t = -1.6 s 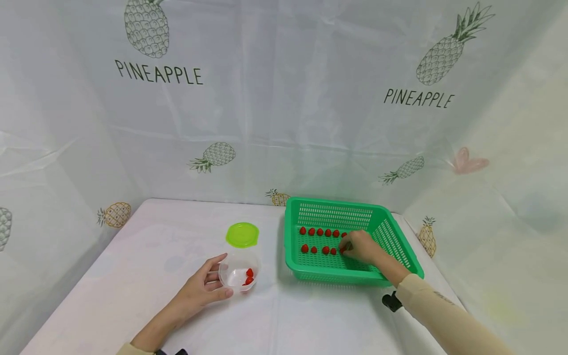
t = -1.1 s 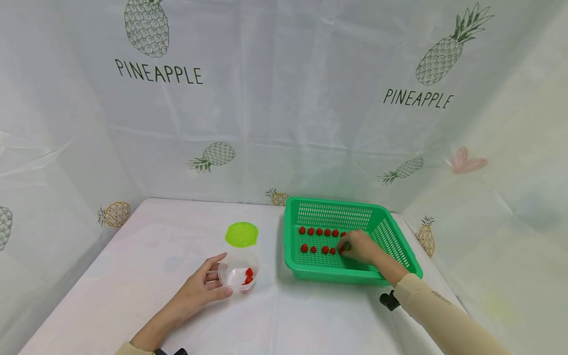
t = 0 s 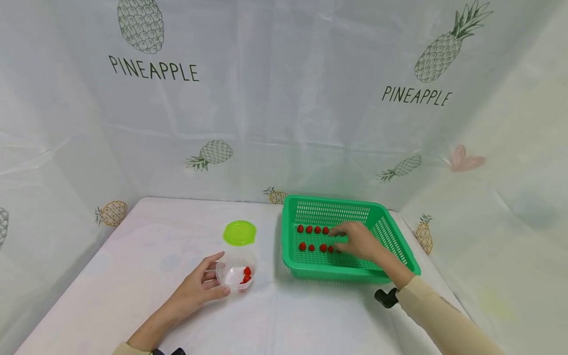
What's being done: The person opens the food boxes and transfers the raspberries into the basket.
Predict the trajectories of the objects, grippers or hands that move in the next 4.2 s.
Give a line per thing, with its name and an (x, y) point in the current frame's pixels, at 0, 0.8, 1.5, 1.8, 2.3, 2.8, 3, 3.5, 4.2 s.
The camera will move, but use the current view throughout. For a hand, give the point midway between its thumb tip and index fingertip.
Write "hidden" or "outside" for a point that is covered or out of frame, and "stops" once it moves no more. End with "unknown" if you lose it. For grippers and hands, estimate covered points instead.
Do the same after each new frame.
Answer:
right hand: (334, 244) (284, 248) (248, 265) (242, 271) (242, 278) (242, 285) (243, 285) (240, 284) (236, 277)

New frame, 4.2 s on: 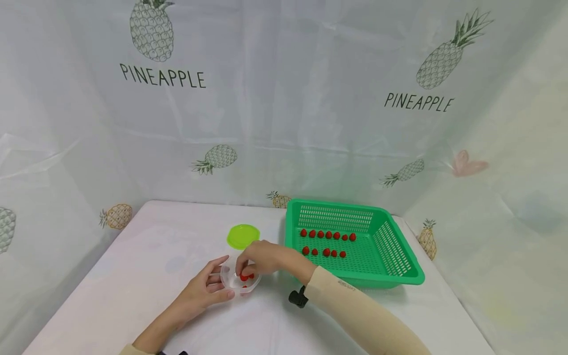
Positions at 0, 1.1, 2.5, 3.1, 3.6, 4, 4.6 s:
large red raspberry: (244, 277) (314, 235) (351, 254) stops
right hand: (240, 279) (316, 238) (354, 256) stops

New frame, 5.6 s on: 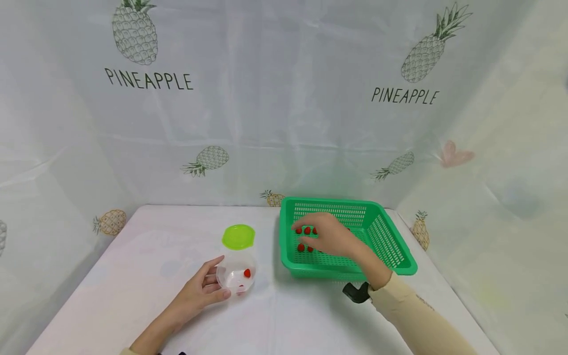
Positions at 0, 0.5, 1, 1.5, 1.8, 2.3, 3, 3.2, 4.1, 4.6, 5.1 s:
red raspberry: (247, 273) (247, 273) (247, 273) (247, 273) (247, 273) (247, 272) (242, 269) (241, 265) (296, 232) (339, 230) (354, 238)
right hand: (297, 239) (253, 258) (242, 269) (240, 275) (240, 277) (242, 276) (237, 274) (236, 271) (296, 239) (340, 236) (357, 243)

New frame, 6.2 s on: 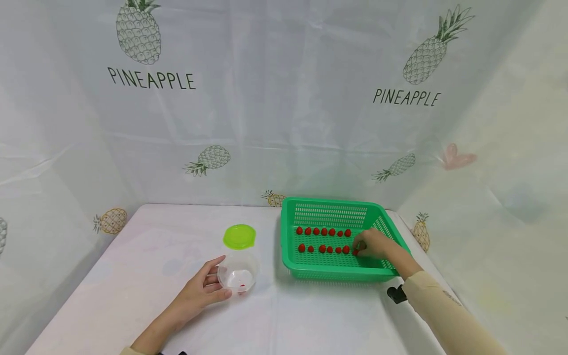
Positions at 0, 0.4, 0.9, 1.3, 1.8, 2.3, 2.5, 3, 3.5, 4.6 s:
right hand: (359, 256) (358, 255) (360, 246) (335, 235) (288, 239) (254, 251) (247, 258) (241, 273) (237, 283) (239, 290)

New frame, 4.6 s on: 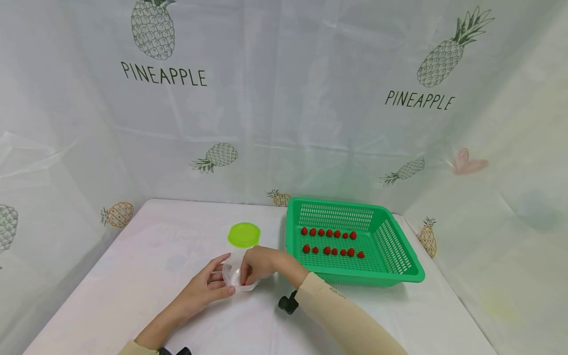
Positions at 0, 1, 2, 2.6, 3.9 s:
red raspberry: (245, 283) (260, 245) (353, 234) (369, 242) hidden
right hand: (244, 289) (259, 250) (354, 238) (371, 247) unknown

